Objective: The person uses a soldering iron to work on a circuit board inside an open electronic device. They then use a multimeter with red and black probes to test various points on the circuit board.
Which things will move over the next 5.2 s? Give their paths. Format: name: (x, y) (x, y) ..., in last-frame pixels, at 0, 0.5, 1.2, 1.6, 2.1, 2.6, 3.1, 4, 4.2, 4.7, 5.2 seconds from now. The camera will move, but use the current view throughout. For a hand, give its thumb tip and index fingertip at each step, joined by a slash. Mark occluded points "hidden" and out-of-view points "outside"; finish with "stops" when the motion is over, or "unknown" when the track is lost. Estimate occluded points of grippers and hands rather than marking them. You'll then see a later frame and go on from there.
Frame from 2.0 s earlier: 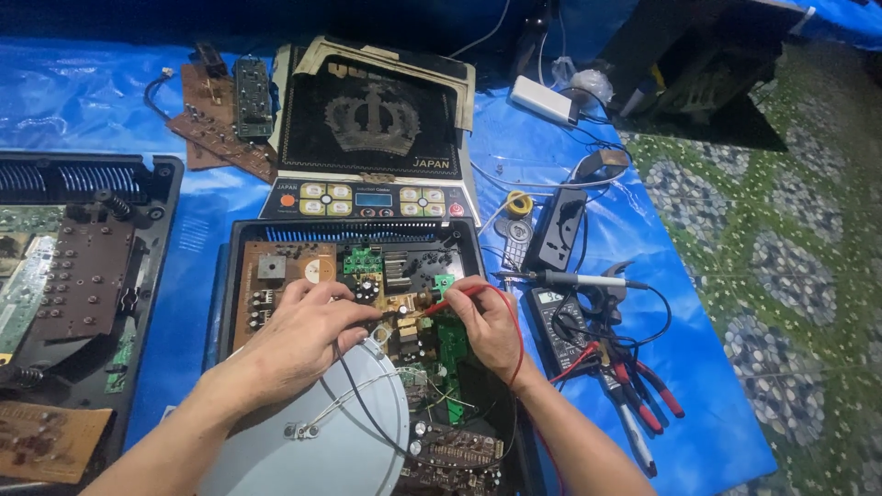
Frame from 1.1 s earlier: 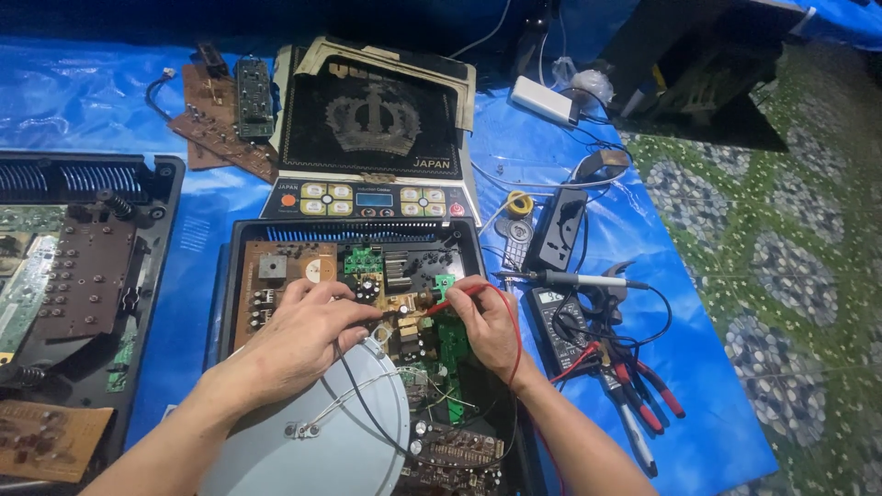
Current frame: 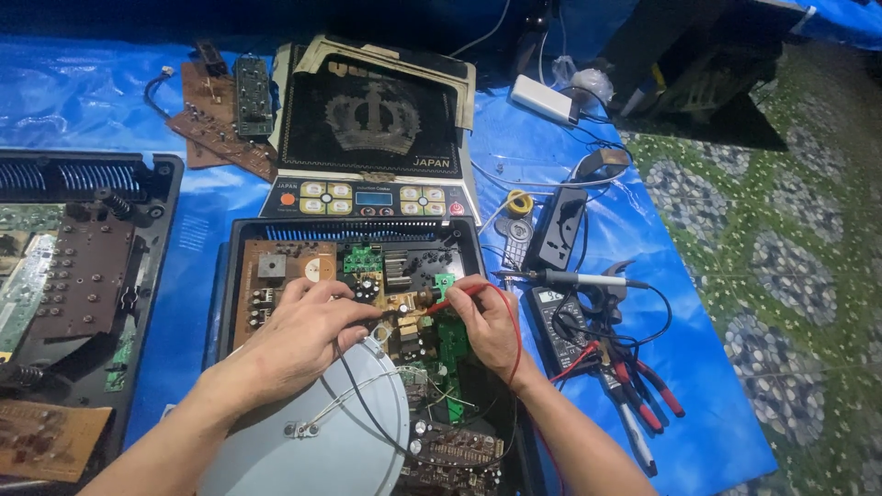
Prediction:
red multimeter probe: (452, 299) (451, 299) (452, 299) (451, 299) (452, 298) (452, 297) (455, 295) (471, 282) (472, 282) (469, 283) (449, 293)
right hand: (450, 289)/(446, 296) (450, 290)/(446, 296) (450, 289)/(447, 295) (450, 288)/(446, 295) (450, 288)/(446, 294) (452, 288)/(448, 294) (455, 286)/(452, 294) (477, 271)/(468, 280) (476, 270)/(467, 280) (470, 273)/(463, 283) (443, 288)/(440, 289)

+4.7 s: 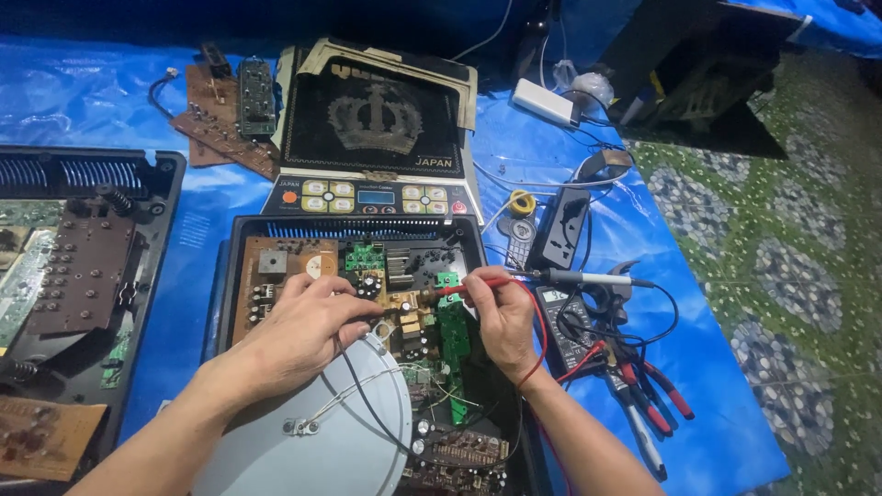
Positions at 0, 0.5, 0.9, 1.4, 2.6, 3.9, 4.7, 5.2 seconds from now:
red multimeter probe: (469, 287) (449, 296) (450, 295) (449, 300) (455, 299) (456, 300) (487, 285) (481, 284)
right hand: (470, 277)/(463, 286) (443, 291)/(440, 293) (442, 292)/(438, 293) (443, 295)/(439, 297) (455, 291)/(447, 298) (455, 288)/(448, 299) (494, 272)/(482, 283) (483, 274)/(472, 286)

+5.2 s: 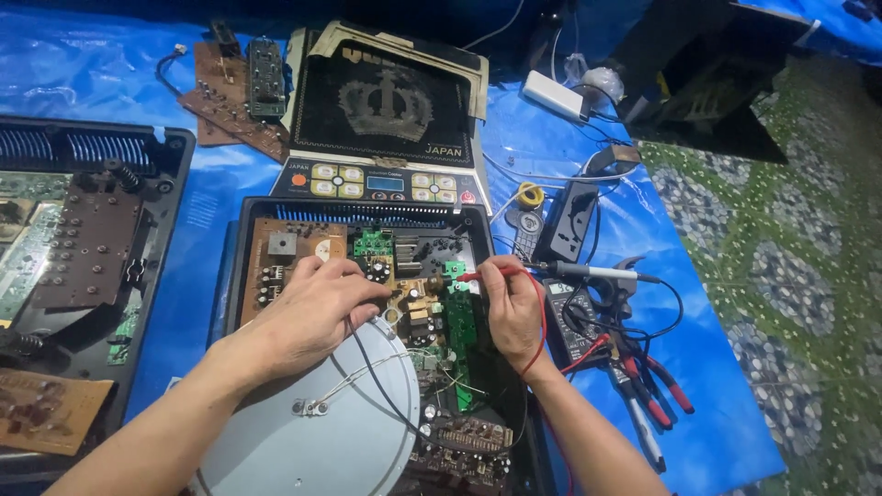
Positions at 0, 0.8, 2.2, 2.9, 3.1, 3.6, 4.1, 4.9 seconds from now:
red multimeter probe: (485, 274) (460, 292) (451, 291) (452, 292) (452, 295) (462, 291) (460, 299) (459, 300)
right hand: (487, 264)/(476, 275) (461, 281)/(456, 288) (454, 288)/(444, 294) (455, 291)/(444, 292) (453, 293)/(443, 295) (467, 284)/(454, 295) stops

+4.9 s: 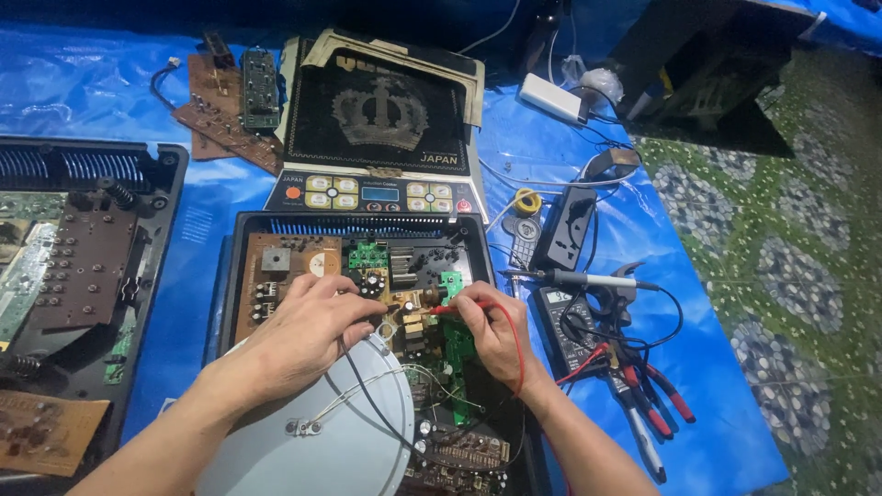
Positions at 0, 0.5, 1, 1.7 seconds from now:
red multimeter probe: (459, 309) (460, 307) (465, 303) (480, 292)
right hand: (461, 295)/(451, 308) (460, 292)/(451, 304) (465, 290)/(454, 305) (482, 288)/(470, 295)

